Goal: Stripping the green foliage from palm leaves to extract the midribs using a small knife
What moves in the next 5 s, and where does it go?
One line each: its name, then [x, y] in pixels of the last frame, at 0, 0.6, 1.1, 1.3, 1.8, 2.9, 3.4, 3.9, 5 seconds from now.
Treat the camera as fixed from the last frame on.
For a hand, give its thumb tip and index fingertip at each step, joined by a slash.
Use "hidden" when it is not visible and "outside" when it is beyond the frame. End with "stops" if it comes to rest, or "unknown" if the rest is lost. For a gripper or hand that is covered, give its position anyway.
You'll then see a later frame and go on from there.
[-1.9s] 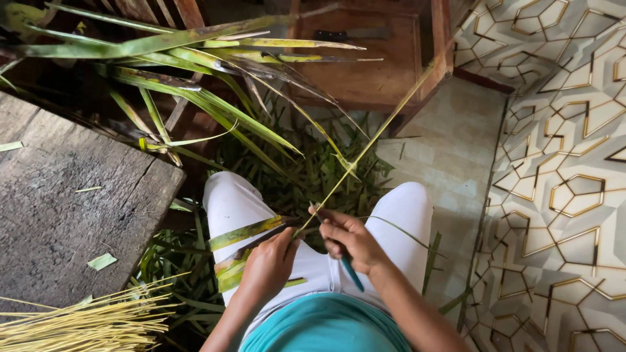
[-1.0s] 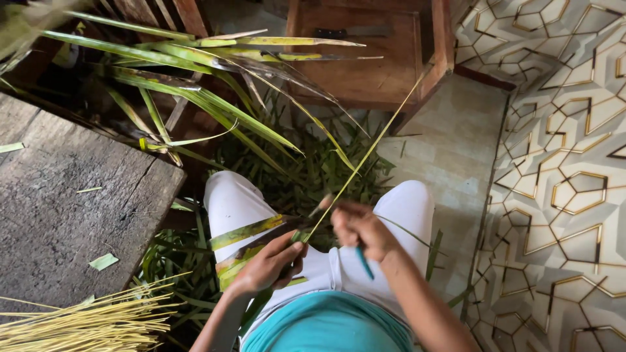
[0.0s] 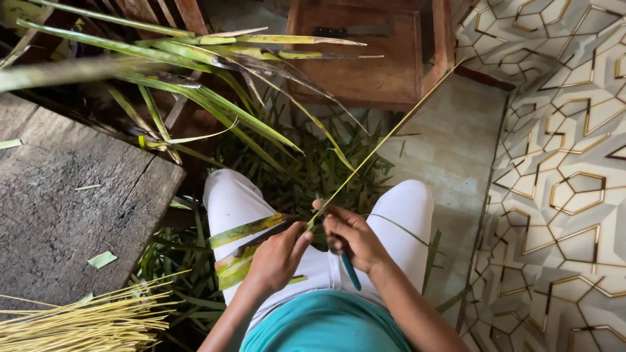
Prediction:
small knife with blue handle: [342, 254] [343, 258] [337, 253] [340, 254] [342, 246] [358, 227] [340, 256] [360, 238] [367, 227]
thin palm midrib with leaf remnants: [344, 183] [348, 173] [352, 181] [352, 186] [352, 178] [340, 188] [338, 203] [335, 198] [331, 199]
left hand: [306, 237]/[303, 229] [310, 233]/[308, 230] [313, 230]/[320, 228] [314, 227]/[316, 242] [325, 240]/[320, 234] [303, 243]/[299, 235] [310, 237]/[312, 238] [300, 242]/[303, 257] [292, 245]/[298, 236]
right hand: [332, 220]/[320, 204] [326, 225]/[322, 222] [313, 233]/[320, 235] [317, 238]/[321, 242] [325, 228]/[325, 232] [348, 200]/[340, 182] [325, 238]/[314, 216] [347, 211]/[332, 196] [361, 199]/[350, 180]

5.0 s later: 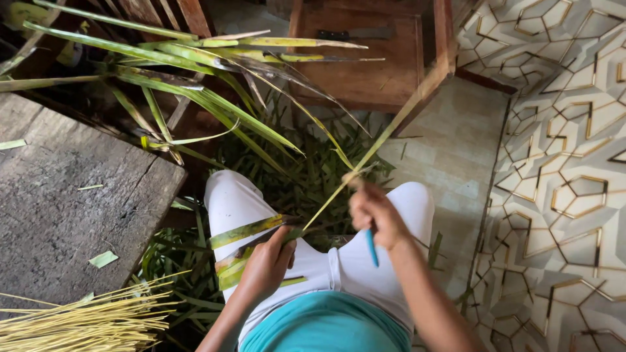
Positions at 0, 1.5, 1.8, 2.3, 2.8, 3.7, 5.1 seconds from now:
small knife with blue handle: [367, 228] [346, 253] [348, 250] [352, 244] [350, 237] [346, 220] [347, 213]
thin palm midrib with leaf remnants: [331, 199] [311, 198] [313, 224] [324, 208] [326, 216] [311, 230] [288, 226]
left hand: [292, 246]/[298, 237] [321, 202]/[317, 198] [324, 226]/[318, 221] [327, 236]/[328, 203] [325, 227]/[328, 218] [307, 246]/[314, 236] [284, 244]/[288, 231]
right hand: [361, 200]/[350, 181] [340, 225]/[333, 220] [344, 215]/[337, 208] [349, 216]/[340, 202] [336, 223]/[335, 213] [332, 195]/[335, 170] [337, 182]/[339, 186]

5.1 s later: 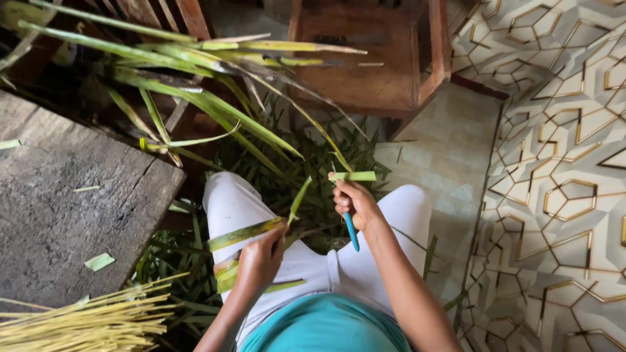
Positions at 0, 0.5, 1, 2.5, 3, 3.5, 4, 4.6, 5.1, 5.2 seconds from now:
small knife with blue handle: [346, 212] [334, 233] [343, 220] [343, 220] [341, 245] [350, 219] [340, 251] [350, 239] [354, 220] [367, 202]
thin palm midrib with leaf remnants: [288, 225] [307, 211] [310, 215] [312, 219] [311, 209] [312, 225] [313, 216] [308, 218] [315, 220] [310, 224]
left hand: [284, 243]/[288, 230] [303, 220]/[306, 210] [305, 230]/[311, 221] [308, 232]/[311, 221] [305, 224]/[310, 214] [305, 238]/[314, 229] [307, 225]/[316, 218] [305, 231]/[308, 221] [309, 234]/[314, 223] [305, 237]/[310, 226]
right hand: [336, 181]/[339, 185] [316, 206]/[317, 188] [325, 207]/[335, 163] [333, 188]/[328, 174] [326, 213]/[321, 195] [345, 185]/[336, 172] [327, 222]/[316, 201] [336, 204]/[329, 184] [346, 185]/[339, 167] [360, 173]/[354, 155]

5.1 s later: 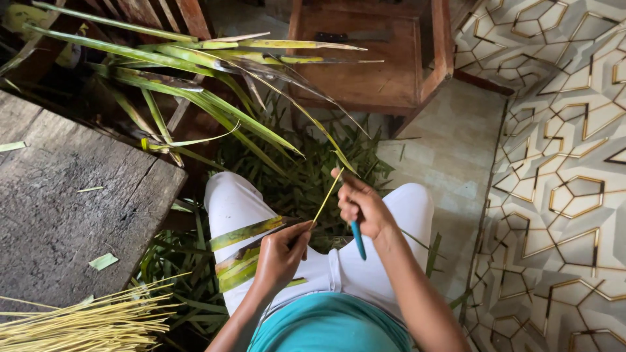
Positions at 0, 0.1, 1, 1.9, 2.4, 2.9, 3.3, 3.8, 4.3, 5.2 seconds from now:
small knife with blue handle: [353, 222] [366, 204] [361, 229] [323, 283] [347, 249] [366, 232] [375, 225] [344, 237] [285, 248] [328, 221]
thin palm midrib with leaf remnants: [313, 223] [308, 227] [308, 226] [303, 209] [307, 210] [321, 231] [194, 282] [49, 285] stops
left hand: [308, 237]/[313, 225] [303, 239]/[309, 228] [304, 235]/[309, 227] [307, 199]/[317, 193] [317, 207]/[320, 199] [324, 236]/[330, 224] [271, 255]/[280, 249] [200, 217]/[201, 203] [285, 140]/[290, 133] [309, 147]/[310, 134]
right hand: [345, 187]/[337, 169] [358, 175]/[353, 156] [349, 196]/[342, 175] [308, 273]/[294, 266] [333, 229]/[332, 199] [360, 197]/[354, 177] [374, 190]/[365, 174] [327, 220]/[315, 208] [259, 258]/[265, 252] [309, 216]/[313, 211]

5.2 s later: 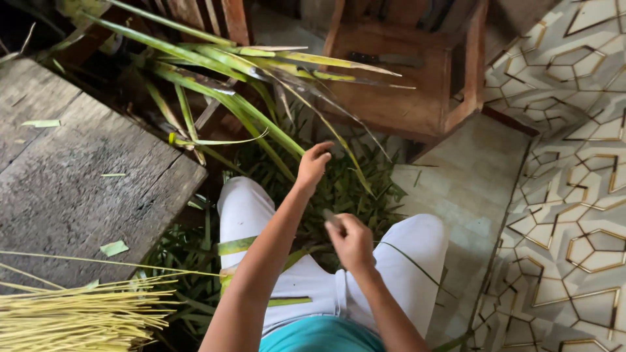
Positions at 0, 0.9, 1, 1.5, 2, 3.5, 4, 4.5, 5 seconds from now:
small knife with blue handle: [342, 233] [335, 235] [329, 245] [366, 188] [404, 184] [376, 238] [394, 215] [346, 278] [349, 286]
green palm leaf with dry brown tip: [264, 73] [275, 96] [273, 96] [294, 122] [317, 126] [397, 179] [381, 182] [364, 156] [386, 166]
left hand: [330, 156]/[332, 143] [366, 180]/[365, 163] [360, 182]/[360, 167] [374, 218]/[379, 199] [320, 182]/[323, 154] [332, 211]/[344, 186] [296, 250]/[301, 240] [315, 249]/[319, 249] [314, 249]/[320, 260]
right hand: [324, 225]/[329, 220] [310, 222]/[317, 211] [293, 241]/[286, 227] [342, 183]/[341, 154] [383, 181]/[371, 164] [384, 192]/[379, 208] [407, 179]/[409, 185] [327, 256]/[315, 227] [328, 261]/[321, 252]

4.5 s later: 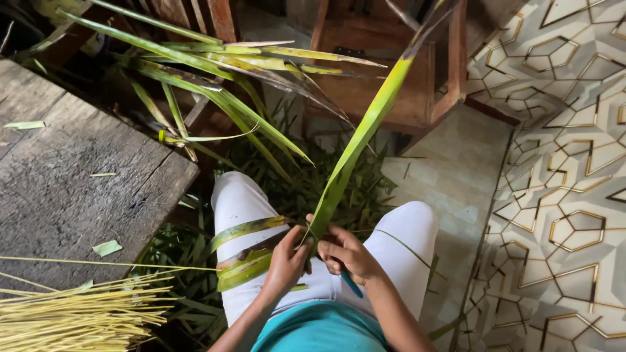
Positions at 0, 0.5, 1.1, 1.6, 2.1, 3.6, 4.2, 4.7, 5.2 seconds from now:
small knife with blue handle: [340, 268] [343, 275] [345, 255] [352, 261] [347, 239] [356, 219] [366, 214] [355, 221] [350, 226]
green palm leaf with dry brown tip: [357, 147] [379, 156] [373, 150] [371, 159] [354, 175] [339, 195] [334, 199] [337, 191] [340, 190]
left hand: [309, 241]/[313, 240] [308, 240]/[314, 250] [317, 242]/[323, 248] [320, 248]/[324, 256] [311, 249]/[318, 228] [301, 249]/[308, 217] [304, 239]/[312, 218] [321, 222]/[330, 208] [319, 226]/[319, 211]
right hand: [321, 246]/[309, 218] [323, 252]/[316, 243] [328, 242]/[323, 232] [341, 235]/[337, 225] [344, 215]/[340, 211] [358, 195]/[358, 188] [369, 185]/[370, 180] [357, 191]/[357, 177] [351, 196]/[350, 176]

